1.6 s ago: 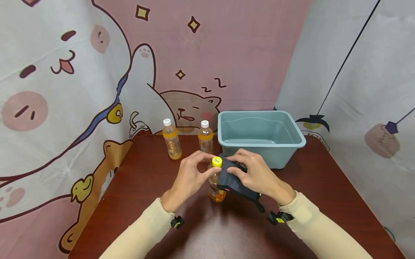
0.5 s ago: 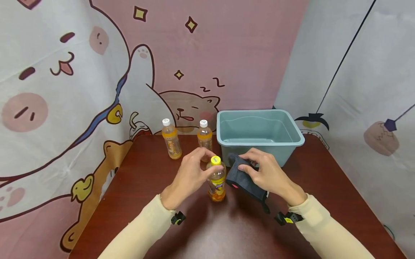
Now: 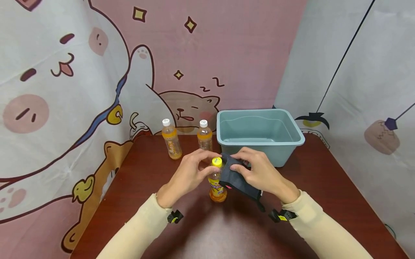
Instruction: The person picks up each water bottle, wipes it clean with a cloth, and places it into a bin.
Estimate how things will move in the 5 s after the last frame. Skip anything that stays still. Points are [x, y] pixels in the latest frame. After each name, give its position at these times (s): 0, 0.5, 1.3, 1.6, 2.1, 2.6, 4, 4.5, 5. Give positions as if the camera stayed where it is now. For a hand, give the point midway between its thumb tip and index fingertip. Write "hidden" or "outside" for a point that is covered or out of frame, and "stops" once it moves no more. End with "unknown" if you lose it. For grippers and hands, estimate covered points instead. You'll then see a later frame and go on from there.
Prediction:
dark gray cloth: [239, 180] [237, 181] [239, 197] [239, 199] [238, 199] [239, 192] [238, 189] [239, 199] [239, 200]
right hand: [235, 163] [232, 166] [232, 183] [229, 188] [231, 185] [233, 176] [233, 175] [232, 187] [231, 188]

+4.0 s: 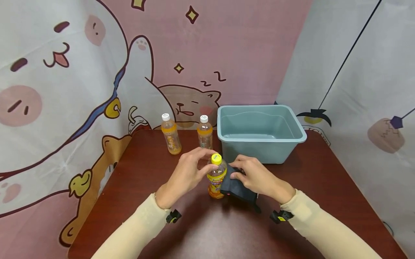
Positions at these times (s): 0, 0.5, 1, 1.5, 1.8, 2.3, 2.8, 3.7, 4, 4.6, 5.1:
dark gray cloth: [239, 186] [239, 196] [239, 197] [239, 192] [239, 185] [236, 179] [237, 179] [238, 197] [239, 199] [238, 194] [239, 186]
right hand: [234, 173] [232, 184] [231, 185] [233, 176] [234, 168] [230, 163] [233, 166] [233, 185] [233, 187] [232, 177] [234, 169]

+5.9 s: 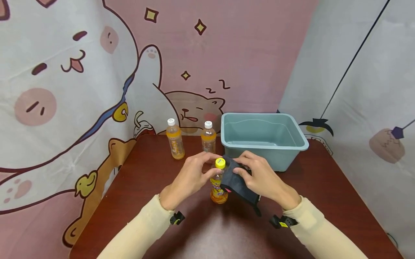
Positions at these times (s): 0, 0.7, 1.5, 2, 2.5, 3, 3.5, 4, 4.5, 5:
dark gray cloth: [240, 183] [247, 185] [247, 187] [239, 182] [239, 183] [240, 198] [241, 205] [238, 199] [237, 186] [237, 184]
right hand: [237, 167] [246, 167] [245, 169] [234, 167] [234, 169] [234, 185] [233, 192] [234, 183] [235, 170] [233, 171]

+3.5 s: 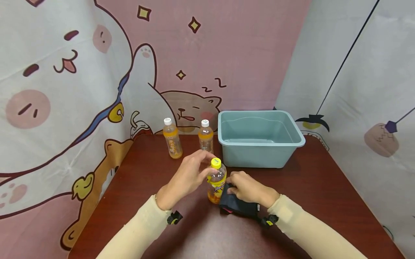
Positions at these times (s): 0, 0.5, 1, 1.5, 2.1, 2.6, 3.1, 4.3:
dark gray cloth: [239, 203] [236, 197] [235, 184] [234, 182] [235, 195] [237, 202] [236, 201] [235, 183]
right hand: [231, 191] [231, 181] [232, 169] [231, 169] [232, 180] [231, 191] [230, 187] [230, 167]

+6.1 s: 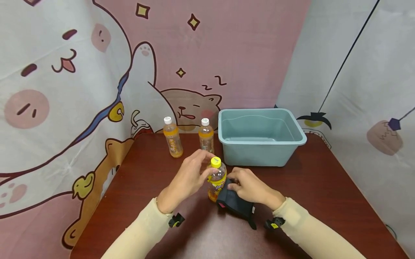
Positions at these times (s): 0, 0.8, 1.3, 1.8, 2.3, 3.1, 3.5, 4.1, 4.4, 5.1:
dark gray cloth: [235, 200] [236, 183] [236, 180] [238, 181] [244, 181] [246, 184] [239, 182] [232, 183] [233, 185] [237, 200]
right hand: [231, 185] [231, 167] [231, 165] [236, 163] [243, 164] [244, 166] [236, 166] [228, 169] [231, 171] [228, 189]

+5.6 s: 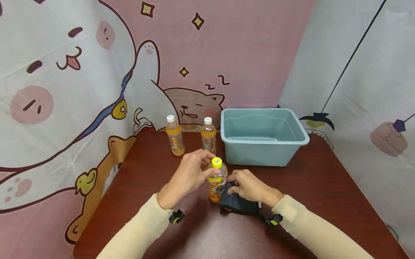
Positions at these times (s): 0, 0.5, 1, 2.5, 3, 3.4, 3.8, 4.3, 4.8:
dark gray cloth: [239, 201] [236, 193] [237, 181] [240, 199] [241, 201] [238, 197] [238, 189] [238, 182] [236, 181]
right hand: [230, 189] [232, 178] [229, 165] [232, 189] [231, 190] [232, 181] [234, 173] [232, 166] [231, 167]

